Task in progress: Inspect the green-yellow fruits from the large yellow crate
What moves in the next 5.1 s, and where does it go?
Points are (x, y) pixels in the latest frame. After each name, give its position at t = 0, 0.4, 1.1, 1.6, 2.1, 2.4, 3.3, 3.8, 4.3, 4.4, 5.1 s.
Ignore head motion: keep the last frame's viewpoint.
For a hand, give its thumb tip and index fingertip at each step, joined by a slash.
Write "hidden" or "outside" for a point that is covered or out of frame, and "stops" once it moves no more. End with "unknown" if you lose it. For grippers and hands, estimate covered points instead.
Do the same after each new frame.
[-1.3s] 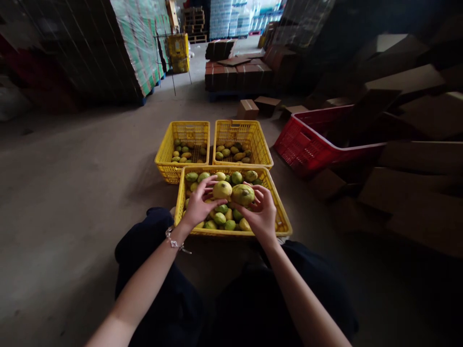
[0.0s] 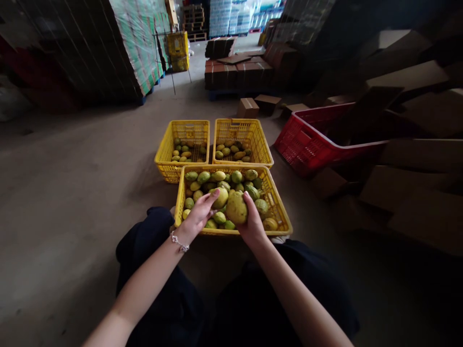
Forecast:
small yellow lemon: (220, 198) (218, 197) (209, 202) (211, 201) (207, 202) (208, 200) (205, 200) (205, 200) (206, 195) stops
large yellow-green lemon: (237, 208) (240, 207) (243, 210) (240, 210) (239, 212) (240, 214) (239, 214) (242, 212) (248, 202) (248, 202) (233, 197)
left hand: (220, 188)/(223, 194) (211, 188)/(216, 191) (205, 190)/(217, 192) (207, 189)/(217, 190) (206, 189)/(213, 190) (207, 186)/(209, 189) (200, 189)/(203, 190) (203, 187)/(206, 186) (201, 182)/(206, 176) stops
right hand: (243, 191)/(236, 195) (246, 190)/(238, 194) (247, 198)/(244, 200) (244, 199)/(240, 200) (243, 200)/(239, 201) (243, 203)/(237, 202) (243, 202)/(240, 203) (244, 198)/(241, 201) (254, 190)/(244, 181) (256, 189)/(248, 181) (244, 183)/(237, 175)

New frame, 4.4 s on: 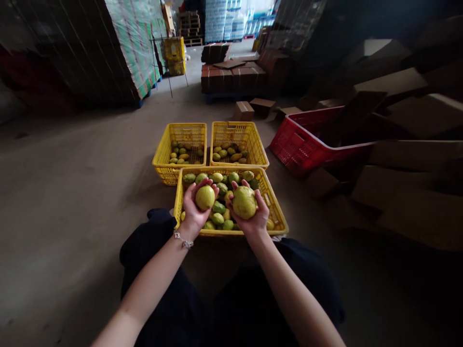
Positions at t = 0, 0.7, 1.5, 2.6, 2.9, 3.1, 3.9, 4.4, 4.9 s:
small yellow lemon: (205, 198) (207, 196) (215, 276) hidden hidden hidden hidden hidden hidden
large yellow-green lemon: (245, 202) (231, 198) (269, 200) (222, 229) (229, 173) (233, 136) hidden hidden hidden
large bumpy yellow lemon: hidden hidden (246, 224) (246, 224) (246, 224) (246, 224) (235, 215) (228, 208) (197, 195)
left hand: (197, 183)/(203, 177) (198, 184)/(203, 177) (226, 272)/(224, 278) (184, 222)/(183, 218) (181, 222)/(180, 219) (181, 222)/(179, 220) (185, 222)/(183, 220) (215, 225)/(215, 201) (196, 185)/(205, 192)
right hand: (252, 189)/(244, 181) (241, 183)/(234, 176) (279, 190)/(272, 181) (221, 219)/(218, 220) unknown

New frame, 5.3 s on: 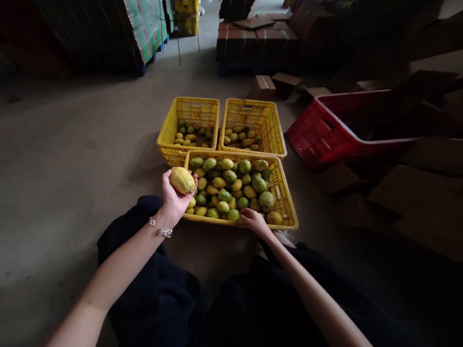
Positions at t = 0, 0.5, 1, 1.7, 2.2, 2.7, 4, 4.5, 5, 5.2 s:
large bumpy yellow lemon: (182, 180) (181, 177) (203, 175) (227, 192) (230, 197) (230, 195) (223, 195) (217, 193) (218, 195) (220, 199)
small green lemon: (234, 215) (233, 209) (232, 200) (256, 196) (263, 204) (262, 200) (247, 191) (240, 195) (236, 193) (237, 191)
left hand: (171, 168)/(183, 168) (171, 165)/(182, 166) (196, 162)/(201, 162) (243, 211)/(232, 184) (248, 215)/(233, 184) (249, 216)/(235, 181) (217, 181)/(229, 184) (215, 176)/(222, 180) (213, 178)/(228, 174) (216, 180)/(235, 176)
right hand: (241, 214)/(238, 215) (227, 220)/(231, 212) (229, 199)/(227, 194) (239, 201)/(248, 184) (235, 211)/(250, 190) (235, 207)/(249, 188) (249, 174)/(242, 190) (238, 183)/(235, 190) (237, 187)/(238, 181) (234, 190)/(234, 183)

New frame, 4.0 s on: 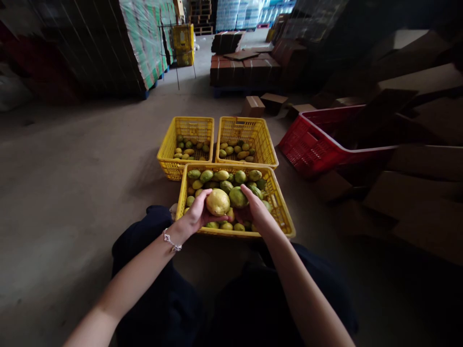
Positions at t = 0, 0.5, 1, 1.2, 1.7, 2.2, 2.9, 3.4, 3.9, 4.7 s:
large bumpy yellow lemon: (218, 202) (211, 201) (211, 202) (214, 206) (217, 207) (218, 208) (232, 208) (235, 207) (237, 201) (243, 199)
small green lemon: (238, 198) (232, 201) (229, 200) (230, 198) hidden hidden (212, 200) (213, 200) (213, 197) hidden
left hand: (212, 190)/(223, 193) (210, 185)/(216, 189) (207, 186)/(221, 183) (210, 188)/(227, 185) (212, 190)/(226, 189) (208, 187)/(216, 192) (205, 185)/(214, 191) (206, 186)/(219, 193) (204, 180)/(221, 188) unknown
right hand: (240, 183)/(234, 197) (229, 191)/(228, 198) (229, 194)/(232, 190) (227, 197)/(228, 191) (210, 209)/(217, 192) (205, 216)/(218, 190) (218, 216)/(227, 195) (221, 214)/(229, 194) (222, 209)/(236, 185) (246, 188)/(237, 191)

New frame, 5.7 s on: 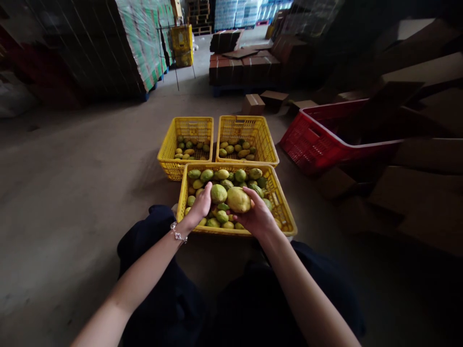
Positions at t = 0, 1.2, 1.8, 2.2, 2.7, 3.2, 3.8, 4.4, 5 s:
large bumpy yellow lemon: (239, 200) (254, 188) (254, 189) (253, 188) (251, 189) (239, 194) (242, 198) (245, 199) (248, 200)
small green lemon: (218, 194) (228, 188) (227, 187) (227, 186) (227, 184) (218, 190) (217, 192) (213, 193) (212, 195)
left hand: (211, 183)/(213, 184) (236, 201)/(224, 179) (233, 197)/(221, 180) (232, 198)/(224, 178) (223, 183)/(218, 177) (219, 181)/(219, 181) (212, 179)/(220, 180) (211, 180)/(219, 184) (210, 180)/(215, 184)
right hand: (239, 188)/(232, 192) (241, 198)/(252, 175) (240, 199)/(259, 180) (240, 199)/(257, 182) (246, 189)/(255, 184) (247, 183)/(243, 188) (246, 179)/(238, 184) (249, 182)/(243, 186) (252, 182)/(243, 187)

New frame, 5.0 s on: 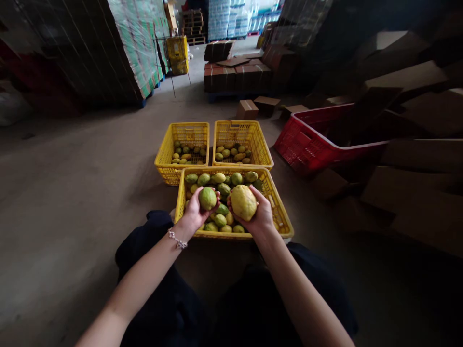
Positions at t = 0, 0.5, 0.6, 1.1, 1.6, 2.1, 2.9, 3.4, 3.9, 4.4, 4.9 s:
left hand: (205, 184)/(211, 188) (203, 185)/(204, 188) (200, 189)/(204, 189) (202, 190)/(206, 190) (201, 186)/(206, 189) (198, 183)/(204, 187) (194, 185)/(199, 187) (196, 185)/(198, 186) (198, 191)/(204, 187) (202, 194)/(209, 191) (204, 190)/(211, 190)

